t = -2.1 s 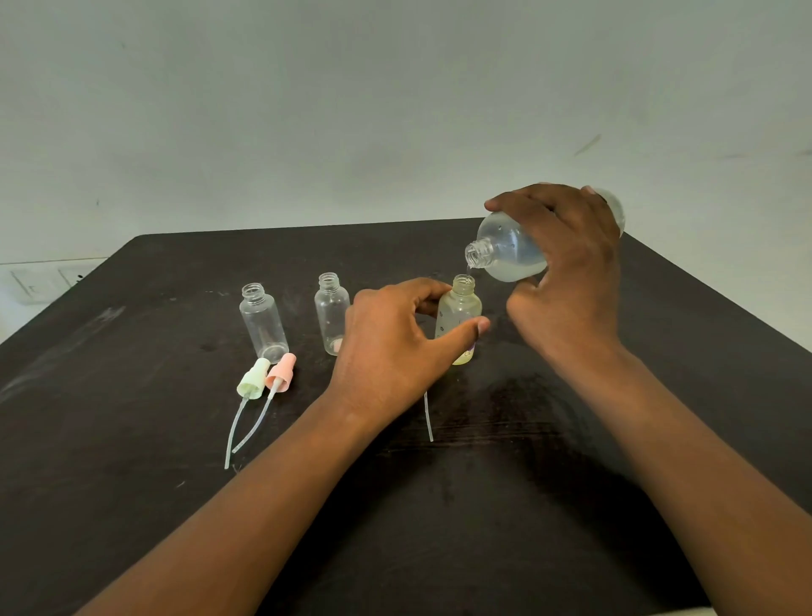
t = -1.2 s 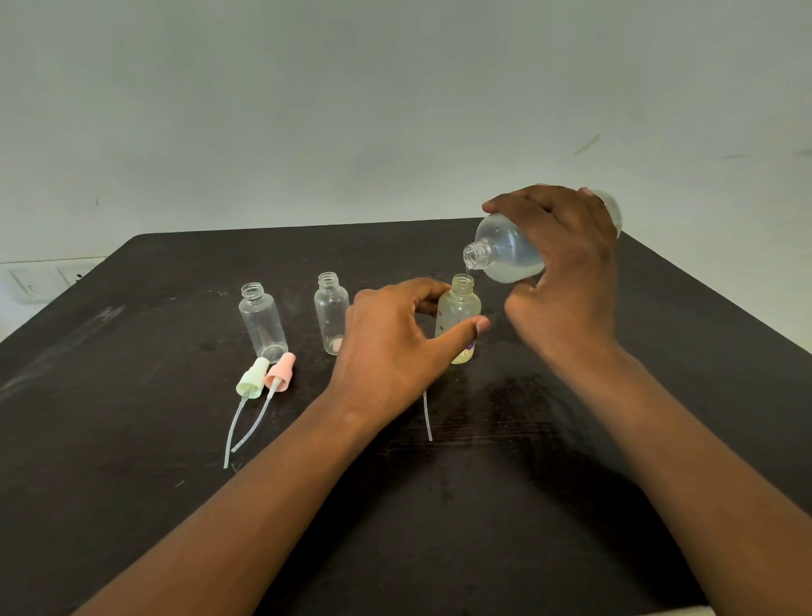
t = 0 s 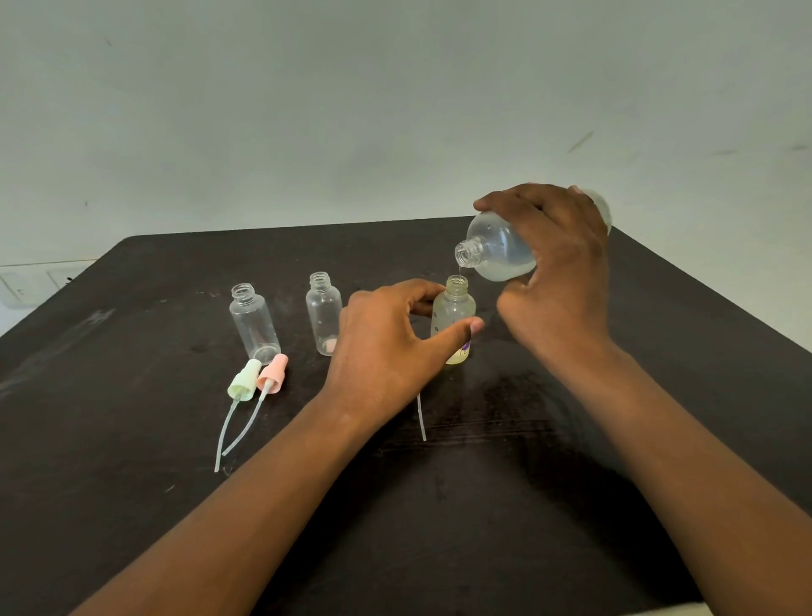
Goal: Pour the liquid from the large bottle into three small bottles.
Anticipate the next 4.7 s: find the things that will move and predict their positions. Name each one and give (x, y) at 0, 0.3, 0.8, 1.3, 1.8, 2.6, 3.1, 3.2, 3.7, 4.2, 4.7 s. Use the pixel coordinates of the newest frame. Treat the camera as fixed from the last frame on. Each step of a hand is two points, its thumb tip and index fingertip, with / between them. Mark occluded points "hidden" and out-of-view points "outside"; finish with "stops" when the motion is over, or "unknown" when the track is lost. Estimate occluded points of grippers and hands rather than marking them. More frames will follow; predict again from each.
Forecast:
large clear labelled bottle: (530, 235) (522, 238) (542, 253) (533, 271) (533, 271) (528, 274) (531, 270) (530, 271) (536, 259) (533, 270) (524, 280)
small clear plastic bottle: (324, 314) (324, 314) (324, 314) (324, 314) (324, 314) (324, 314) (331, 312) (332, 311) (366, 298) (402, 334) (427, 356)
left hand: (482, 313)/(458, 291) (481, 311)/(454, 294) (480, 315)/(451, 298) (478, 317)/(448, 296) (478, 313)/(441, 279) (353, 236)/(305, 228) (356, 303)/(311, 297) (357, 305)/(315, 299) (397, 289)/(363, 290) (426, 329)/(410, 275) (463, 359)/(439, 322)
right hand: (523, 281)/(488, 205) (494, 280)/(498, 198) (493, 244)/(553, 198) (492, 251)/(552, 212) (492, 244)/(564, 200) (526, 149)/(580, 122) (506, 227)/(525, 231) (503, 252)/(525, 228) (496, 251)/(535, 223) (488, 286)/(547, 213) (484, 305)/(528, 231)

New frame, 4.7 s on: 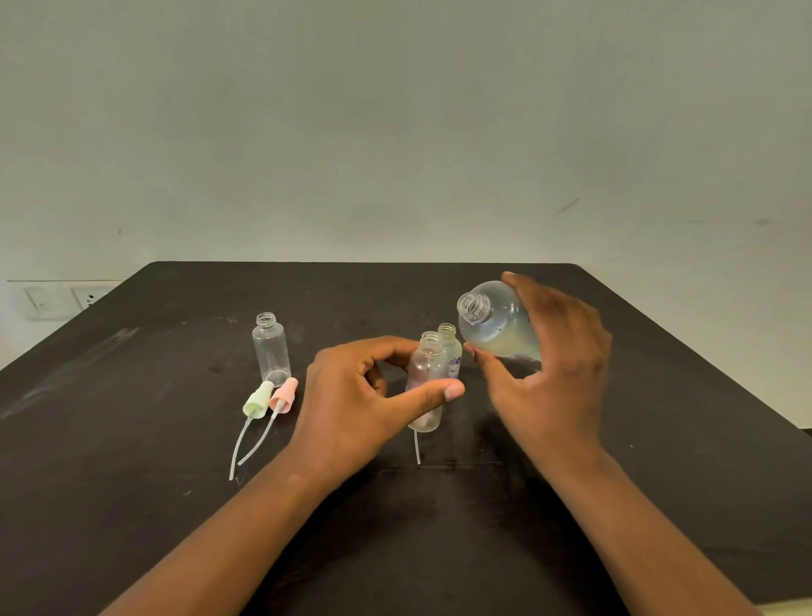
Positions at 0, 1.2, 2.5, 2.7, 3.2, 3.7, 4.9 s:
large clear labelled bottle: (510, 324) (512, 327) (524, 324) (526, 323) (527, 323) (531, 320) (535, 320)
small clear plastic bottle: (426, 382) (431, 393) (437, 397) stops
left hand: (455, 388)/(437, 355) (464, 388)/(445, 364) (473, 391)/(448, 370) stops
right hand: (476, 344)/(515, 283) (499, 362)/(498, 288) (517, 361)/(496, 287) (520, 361)/(498, 288) (521, 363)/(497, 289) (525, 362)/(499, 288) (528, 360)/(503, 286)

